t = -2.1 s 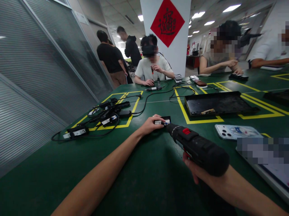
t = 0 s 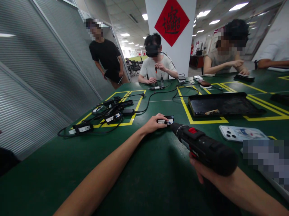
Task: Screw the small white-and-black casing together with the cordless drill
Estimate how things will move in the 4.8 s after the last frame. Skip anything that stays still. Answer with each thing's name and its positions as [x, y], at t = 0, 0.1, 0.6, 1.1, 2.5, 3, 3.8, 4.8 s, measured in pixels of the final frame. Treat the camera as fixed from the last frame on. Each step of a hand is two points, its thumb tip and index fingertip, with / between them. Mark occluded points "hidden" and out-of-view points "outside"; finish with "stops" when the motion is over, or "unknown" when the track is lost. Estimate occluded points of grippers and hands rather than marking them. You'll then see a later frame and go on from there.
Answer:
right hand: [191, 158]/[189, 158] [191, 157]/[188, 158] [192, 157]/[188, 155] [193, 159]/[190, 159] [191, 158]/[191, 140] [191, 158]/[189, 145] [191, 162]/[191, 136] [191, 159]/[192, 159]

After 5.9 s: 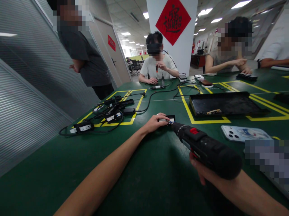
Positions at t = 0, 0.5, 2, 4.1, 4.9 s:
black cordless drill: [207, 149] [207, 149] [207, 149] hidden [212, 145]

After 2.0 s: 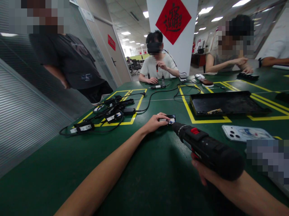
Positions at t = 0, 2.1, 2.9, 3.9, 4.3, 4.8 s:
black cordless drill: [208, 149] hidden [213, 146] [208, 149] [208, 149] [206, 151]

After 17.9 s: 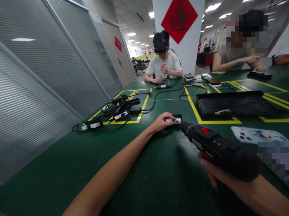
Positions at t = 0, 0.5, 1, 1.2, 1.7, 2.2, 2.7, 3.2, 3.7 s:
right hand: [200, 159]/[202, 161] [200, 160]/[201, 160] [202, 164]/[205, 168] [202, 164]/[202, 162] [203, 161]/[205, 168] [203, 160]/[202, 163] [199, 159]/[200, 160] [203, 158]/[200, 160] [203, 158]/[198, 158]

